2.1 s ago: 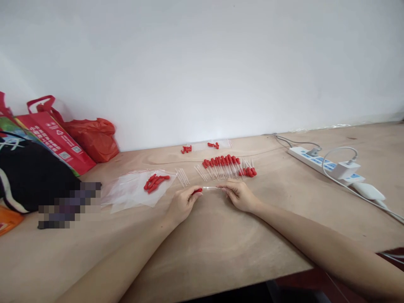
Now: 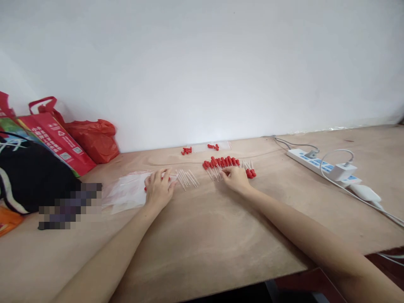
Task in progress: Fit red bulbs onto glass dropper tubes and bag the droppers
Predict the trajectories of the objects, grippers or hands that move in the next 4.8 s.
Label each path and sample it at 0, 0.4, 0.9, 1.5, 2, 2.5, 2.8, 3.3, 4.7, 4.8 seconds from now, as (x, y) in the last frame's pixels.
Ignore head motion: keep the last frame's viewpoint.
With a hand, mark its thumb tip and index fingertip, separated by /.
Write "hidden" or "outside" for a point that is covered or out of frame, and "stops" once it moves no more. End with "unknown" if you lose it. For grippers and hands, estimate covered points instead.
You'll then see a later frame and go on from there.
red rubber bulb: hidden hidden hidden hidden (183, 182) (199, 192) (201, 195) (203, 197) hidden hidden
glass dropper tube: hidden hidden hidden hidden (220, 179) (213, 190) (212, 193) (214, 195) hidden hidden
left hand: (174, 181)/(172, 170) (163, 182)/(162, 181) (161, 182)/(159, 182) (163, 181)/(164, 180) (188, 184)/(187, 178) (203, 194)/(204, 192) (203, 196)/(206, 195) (205, 199)/(206, 201) (171, 183)/(166, 178) (169, 184)/(164, 180)
right hand: (222, 173)/(220, 176) (216, 169)/(218, 167) (194, 178)/(196, 176) (208, 176)/(205, 176) (226, 183)/(224, 186) (219, 192)/(218, 193) (219, 193)/(217, 196) (222, 195)/(220, 197) (221, 166)/(221, 166) (220, 167)/(220, 166)

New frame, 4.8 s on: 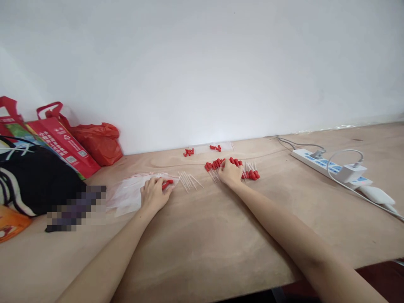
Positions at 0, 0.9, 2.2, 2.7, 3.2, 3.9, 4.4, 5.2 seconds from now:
red rubber bulb: hidden hidden (206, 200) (204, 203) (206, 207) (204, 181) (203, 169) hidden
glass dropper tube: hidden hidden (217, 199) (216, 201) (216, 204) (218, 171) hidden hidden
left hand: (172, 186)/(167, 182) (166, 181)/(166, 177) (208, 200)/(209, 203) (210, 203)/(209, 206) (212, 207)/(211, 209) (176, 186)/(172, 180) (170, 186)/(168, 180) (169, 184)/(170, 177)
right hand: (223, 168)/(223, 168) (203, 181)/(202, 175) (224, 198)/(217, 197) (225, 200)/(221, 201) (218, 202)/(219, 212) (220, 174)/(219, 179) (202, 174)/(204, 175) (191, 184)/(193, 181)

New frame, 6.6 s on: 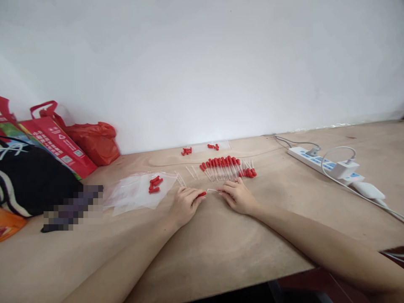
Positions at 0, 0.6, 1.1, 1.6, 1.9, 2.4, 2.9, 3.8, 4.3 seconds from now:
red rubber bulb: (201, 194) (203, 198) (204, 201) (204, 204) (204, 197) hidden hidden hidden hidden
glass dropper tube: (215, 191) (213, 196) (213, 199) (213, 201) (213, 198) hidden hidden hidden hidden
left hand: (204, 197)/(206, 195) (206, 199)/(206, 201) (207, 201)/(208, 204) (208, 203)/(207, 206) (206, 199)/(206, 198) (158, 177)/(154, 174) (163, 182)/(160, 178) (172, 178)/(173, 177) (191, 171)/(189, 173)
right hand: (222, 193)/(217, 192) (221, 196)/(213, 196) (224, 196)/(213, 197) (215, 201)/(214, 208) (218, 200)/(215, 206) (210, 170)/(210, 170) (191, 182)/(188, 177) (195, 190)/(196, 190) (203, 189)/(200, 190)

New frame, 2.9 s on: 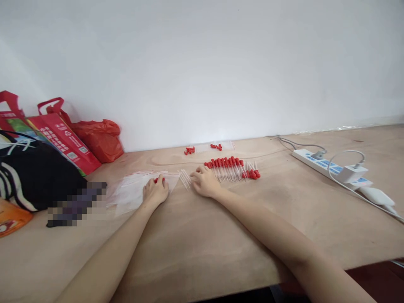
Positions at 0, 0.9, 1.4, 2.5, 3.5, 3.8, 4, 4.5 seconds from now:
glass dropper tube: hidden hidden hidden hidden (199, 182) (226, 172) (230, 171) (213, 189)
left hand: (166, 181)/(163, 177) (175, 177)/(177, 176) (195, 170)/(192, 173) (181, 167)/(182, 169) (197, 186)/(199, 188) (186, 188)/(190, 185) (188, 190)/(189, 191) (202, 193)/(201, 189)
right hand: (194, 182)/(191, 177) (198, 189)/(199, 190) (206, 189)/(203, 190) (212, 184)/(211, 176) (198, 183)/(196, 186) (224, 169)/(222, 173) (232, 174)/(229, 175) (219, 192)/(214, 191)

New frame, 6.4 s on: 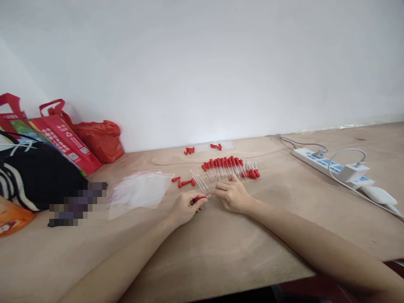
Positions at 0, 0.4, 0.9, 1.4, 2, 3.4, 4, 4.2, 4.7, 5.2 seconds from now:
red rubber bulb: (200, 199) (200, 198) (198, 199) (198, 193) (208, 166) hidden hidden hidden hidden hidden
red rubber bulb: (193, 183) (193, 183) (193, 183) (193, 183) (193, 183) (199, 188) (200, 192) (200, 195) (201, 199) (201, 203)
glass dropper tube: hidden hidden hidden hidden hidden (216, 186) (213, 191) (212, 194) (213, 196) (213, 200)
left hand: (206, 199)/(207, 203) (208, 200)/(208, 201) (205, 200)/(206, 201) (202, 196)/(203, 190) (185, 186)/(185, 181) (200, 193)/(202, 191) (205, 196)/(203, 197) (204, 197)/(205, 199) (206, 200)/(207, 203) (207, 203)/(207, 205)
right hand: (217, 194)/(212, 197) (214, 198)/(212, 200) (217, 195)/(217, 200) (216, 201)/(217, 207) (208, 171)/(210, 171) (224, 190)/(222, 190) (218, 196)/(217, 197) (219, 195)/(216, 197) (221, 194)/(216, 196) (217, 199)/(218, 206)

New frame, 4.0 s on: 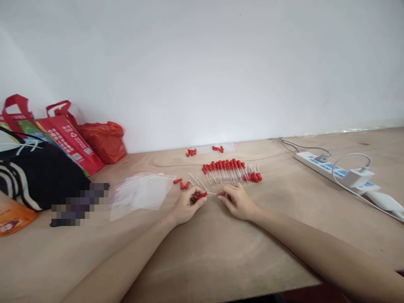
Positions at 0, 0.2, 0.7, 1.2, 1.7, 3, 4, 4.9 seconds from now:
red rubber bulb: (202, 194) (202, 197) (203, 201) (203, 205) (207, 193) hidden hidden hidden
glass dropper tube: (215, 194) (214, 196) (215, 199) (215, 203) (219, 196) hidden hidden hidden
red rubber bulb: (187, 185) (187, 185) (187, 185) (187, 185) hidden (187, 185) (205, 197) (207, 203)
glass dropper tube: (202, 184) (202, 184) (202, 184) (202, 184) hidden hidden (216, 196) (216, 202)
left hand: (207, 199)/(205, 199) (206, 200)/(207, 201) (208, 203)/(209, 206) (209, 206)/(209, 208) (202, 198)/(202, 188) (188, 188)/(189, 187) (208, 199)/(210, 197) (212, 203)/(210, 206)
right hand: (221, 199)/(219, 199) (221, 198)/(218, 200) (223, 197)/(218, 199) (219, 202)/(220, 209) (221, 197)/(221, 201) (204, 184)/(205, 188) (223, 199)/(216, 196) (223, 201)/(217, 202)

